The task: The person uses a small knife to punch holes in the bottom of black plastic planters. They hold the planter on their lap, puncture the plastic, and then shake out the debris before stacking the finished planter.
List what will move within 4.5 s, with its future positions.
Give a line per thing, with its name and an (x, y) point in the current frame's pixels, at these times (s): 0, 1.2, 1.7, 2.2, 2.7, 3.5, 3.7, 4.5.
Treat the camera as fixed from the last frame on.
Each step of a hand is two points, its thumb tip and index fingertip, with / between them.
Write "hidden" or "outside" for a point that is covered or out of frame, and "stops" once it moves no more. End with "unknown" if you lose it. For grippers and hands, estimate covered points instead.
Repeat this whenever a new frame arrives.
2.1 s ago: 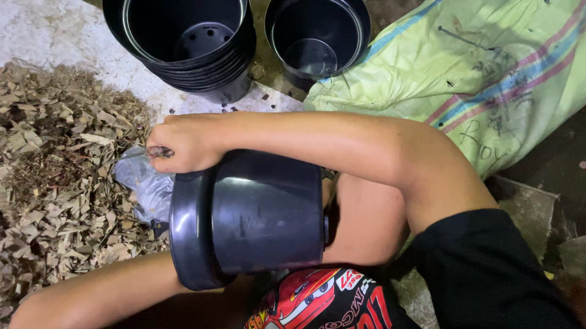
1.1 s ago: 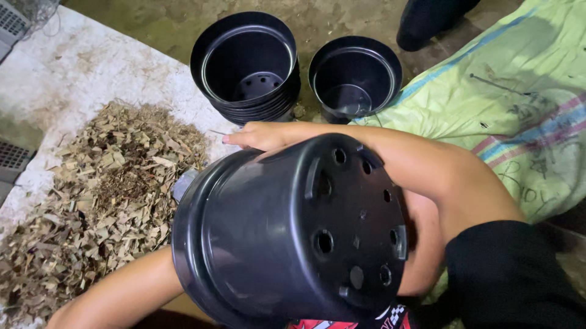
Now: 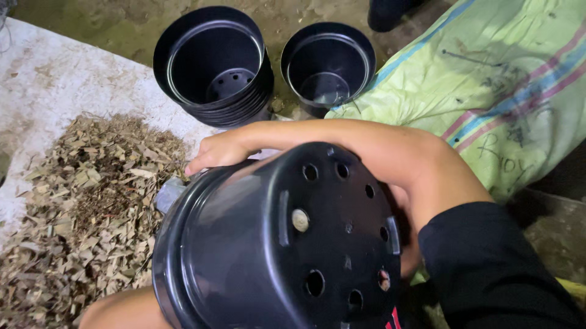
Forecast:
black plastic planter: (275, 242) (267, 257) (298, 186) (123, 11) (154, 76) stops
black plastic planter: (328, 68) (328, 68) (328, 68) (328, 68) (328, 68) (312, 60) (326, 35) (213, 92)
small knife: hidden (157, 132) (188, 72) outside (167, 93) (331, 34) outside (338, 19)
right hand: (188, 170)/(212, 180) (167, 160)/(196, 149) (266, 64)/(289, 45) (183, 13)/outside (179, 97)/(189, 84) (328, 57)/(339, 46) outside (311, 20)/(296, 36)

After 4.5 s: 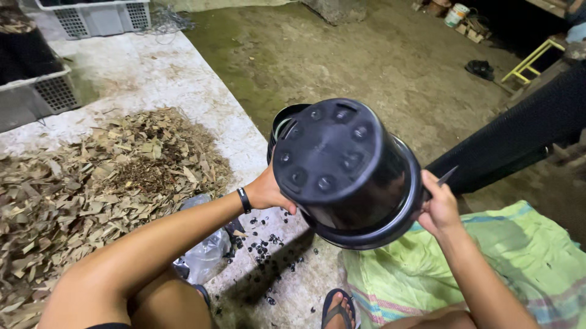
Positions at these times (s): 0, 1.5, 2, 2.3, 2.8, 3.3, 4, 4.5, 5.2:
black plastic planter: (346, 172) (343, 185) (327, 225) (307, 235) (305, 235) (295, 236) (288, 234) (291, 237) (292, 239)
small knife: (442, 180) hidden (415, 184) (375, 213) (377, 241) (362, 243) (344, 229) (344, 233) (351, 238)
left hand: (297, 217)/(294, 143) (306, 236)/(316, 180) (279, 279)/(304, 220) (267, 299)/(283, 242) (273, 304)/(279, 243) (269, 309)/(270, 243) (270, 307)/(268, 242) (271, 312)/(271, 247) (274, 312)/(275, 251)
right hand: (425, 171)/(410, 173) (389, 195)/(383, 198) (411, 192)/(403, 182) (383, 225)/(375, 208) (391, 250)/(388, 235) (381, 257)/(367, 235) (347, 239)/(363, 231) (371, 245)/(354, 224) (373, 256)/(358, 231)

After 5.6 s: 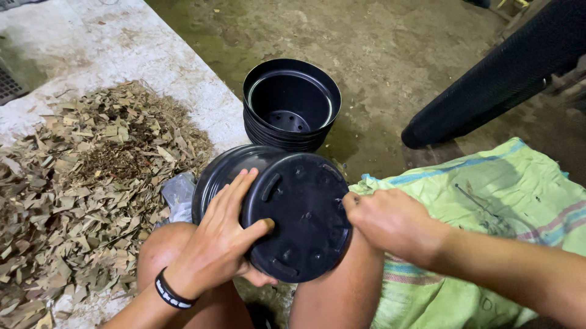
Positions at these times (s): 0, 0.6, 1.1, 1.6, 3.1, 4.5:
right hand: (364, 215)/(357, 201) (372, 207)/(373, 194) (352, 197)/(369, 210) (377, 213)/(377, 203) (370, 215)/(368, 203) (355, 198)/(361, 198)

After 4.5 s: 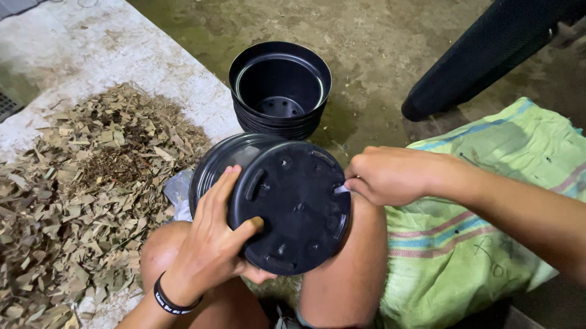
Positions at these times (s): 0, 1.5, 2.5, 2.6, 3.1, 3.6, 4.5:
small knife: (342, 189) (332, 211) (338, 212) (341, 213) (343, 218) (341, 220) (346, 222)
left hand: (273, 276)/(261, 219) (267, 269)/(250, 209) (272, 271)/(257, 215) stops
right hand: (346, 187)/(353, 187) (362, 217)/(345, 193) (371, 230)/(354, 205) (364, 226)/(358, 216) (364, 228)/(357, 206) (364, 226)/(359, 216) (355, 232)/(353, 222)

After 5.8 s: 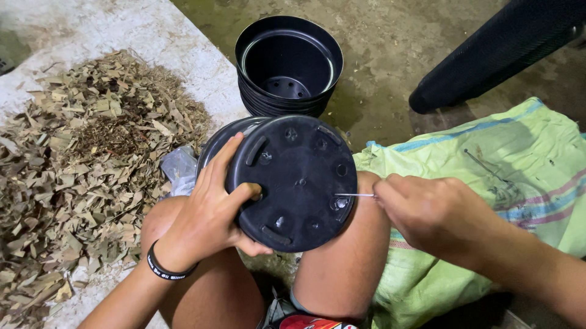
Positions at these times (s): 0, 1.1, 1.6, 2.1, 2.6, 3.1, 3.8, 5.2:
small knife: (363, 195) (396, 102) (349, 154) (329, 148) (334, 147) (331, 148) (341, 151) (344, 157)
left hand: (267, 251)/(256, 190) (267, 256)/(253, 192) (267, 262)/(256, 202) (268, 258)/(259, 197) (271, 258)/(265, 198) stops
right hand: (388, 208)/(391, 202) (388, 125)/(397, 104) (363, 168)/(356, 141) (357, 161)/(338, 128) (339, 148)/(355, 155) (357, 160)/(356, 148) (346, 147)/(357, 140) (347, 169)/(358, 165)

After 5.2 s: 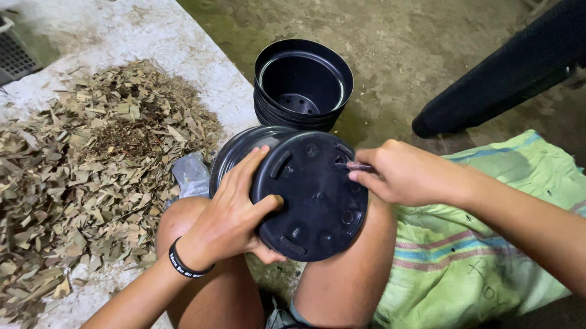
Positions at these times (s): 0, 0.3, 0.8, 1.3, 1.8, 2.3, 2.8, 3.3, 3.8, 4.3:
small knife: (353, 166) (344, 162) (346, 161) (346, 167) (349, 164) (349, 155) (342, 151) (320, 150) (311, 143) (318, 140)
right hand: (356, 177)/(367, 175) (347, 170)/(362, 170) (352, 161)/(346, 175) (358, 188)/(361, 172) (379, 182)/(360, 151) (357, 162)/(368, 165) (357, 166)/(355, 151) (353, 164)/(334, 137) (333, 142)/(342, 138) (324, 141)/(348, 142)

